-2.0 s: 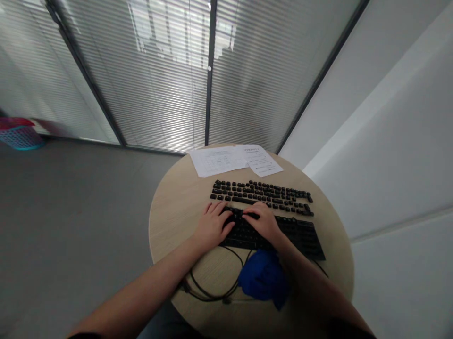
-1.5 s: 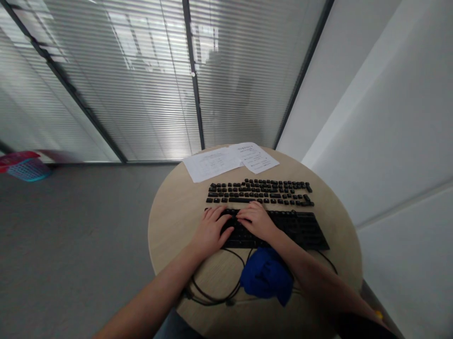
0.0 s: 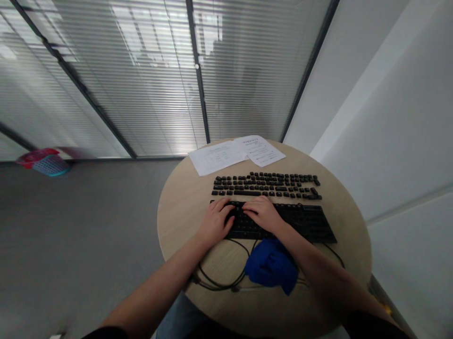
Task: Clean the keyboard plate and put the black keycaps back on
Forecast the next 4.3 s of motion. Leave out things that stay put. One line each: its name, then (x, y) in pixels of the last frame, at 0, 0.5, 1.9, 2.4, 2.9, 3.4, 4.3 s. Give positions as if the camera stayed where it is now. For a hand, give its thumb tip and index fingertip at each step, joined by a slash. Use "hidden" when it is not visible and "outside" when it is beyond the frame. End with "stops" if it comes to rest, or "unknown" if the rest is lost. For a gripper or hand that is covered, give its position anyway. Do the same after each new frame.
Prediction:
black keycap: (252, 173) (252, 173) (252, 173) (251, 173) (250, 170) (249, 207) (249, 207)
left hand: (232, 217)/(234, 208) (232, 217)/(235, 209) (243, 224)/(244, 210) (245, 226)/(244, 212) (246, 226)/(244, 212) (243, 222)/(244, 214) (246, 225)/(249, 210)
right hand: (244, 212)/(241, 210) (243, 211)/(242, 212) (265, 182)/(261, 182) (255, 172)/(253, 171) (253, 171)/(249, 170) (252, 210)/(250, 209) (252, 211)/(243, 199)

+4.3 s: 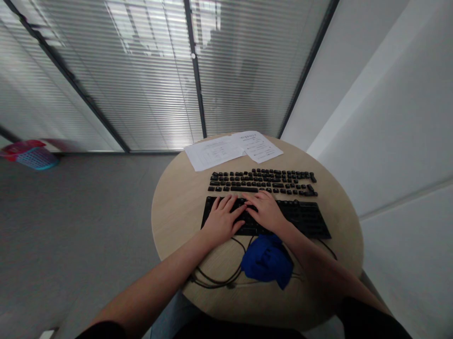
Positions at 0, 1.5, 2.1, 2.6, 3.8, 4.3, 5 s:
black keycap: (254, 169) (259, 180) (249, 203) stops
left hand: (242, 222)/(245, 207) (245, 221)/(245, 209) (242, 220)/(241, 206) (242, 220)/(242, 207) (241, 218)/(249, 206) (242, 217)/(248, 205) (235, 210)/(240, 205)
right hand: (248, 208)/(240, 196) (260, 182)/(258, 180) (252, 208)/(247, 202) (253, 208)/(243, 191) (252, 208)/(246, 193) (251, 208)/(249, 204) (252, 209)/(250, 206)

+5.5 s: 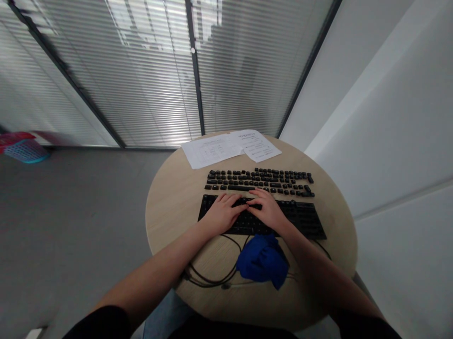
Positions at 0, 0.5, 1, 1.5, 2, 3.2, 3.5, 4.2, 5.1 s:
black keycap: (257, 169) (257, 169) (256, 169) (259, 170) (252, 203) (250, 203) (253, 201) hidden hidden
right hand: (249, 207)/(246, 205) (265, 174)/(262, 172) (258, 169)/(258, 168) (262, 172)/(261, 170) (254, 206)/(252, 204) (252, 208)/(251, 206) (261, 199)/(254, 190) (267, 166)/(265, 165) (259, 169)/(259, 168)

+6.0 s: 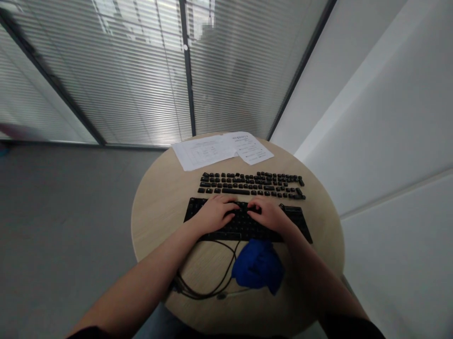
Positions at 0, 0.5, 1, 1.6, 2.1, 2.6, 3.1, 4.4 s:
left hand: (233, 215)/(239, 210) (236, 218)/(245, 210) (236, 219)/(246, 212) (237, 218)/(244, 211) (236, 215)/(247, 210) (236, 215)/(247, 210) (233, 209)/(242, 201) (235, 213)/(247, 211)
right hand: (250, 213)/(249, 210) (248, 212)/(246, 210) (249, 213)/(247, 210) (248, 213)/(247, 210) (249, 212)/(247, 210) (248, 212)/(247, 210) (250, 212)/(247, 210) (263, 195)/(260, 192)

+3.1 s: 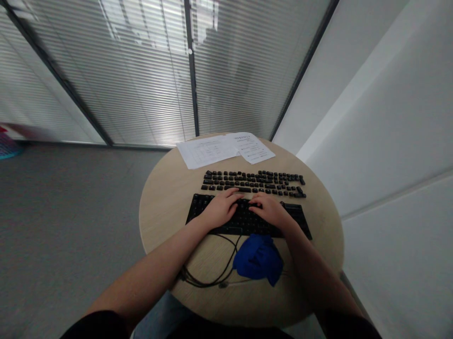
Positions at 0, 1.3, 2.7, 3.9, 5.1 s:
black keycap: (260, 171) (260, 171) (255, 170) (251, 203) (252, 203)
left hand: (234, 205)/(243, 197) (236, 209)/(248, 207) (237, 212)/(246, 209) (235, 207)/(246, 202) (237, 208)/(245, 200)
right hand: (250, 209)/(248, 206) (264, 192)/(261, 189) (255, 171)/(254, 171) (254, 207)/(251, 210) (253, 206)/(253, 207)

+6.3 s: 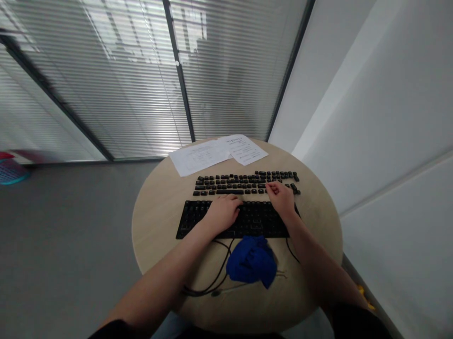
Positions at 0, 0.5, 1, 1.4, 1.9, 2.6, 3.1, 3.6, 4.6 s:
black keycap: (256, 172) (256, 172) (257, 171) (253, 170) (255, 204) (248, 204) (251, 205) hidden hidden
left hand: (237, 209)/(241, 206) (238, 212)/(244, 209) (239, 212)/(244, 211) (239, 213)/(244, 212) (239, 210)/(245, 209) (239, 210)/(244, 206) (238, 211)/(250, 208) (240, 213)/(248, 211) (237, 209)/(247, 207)
right hand: (267, 185)/(266, 187) (267, 182)/(267, 180) (259, 171)/(259, 169) (256, 170)/(254, 170) (257, 208)/(254, 205) (251, 209)/(248, 203) (256, 208)/(255, 191) (268, 169)/(266, 168) (267, 174)/(267, 170)

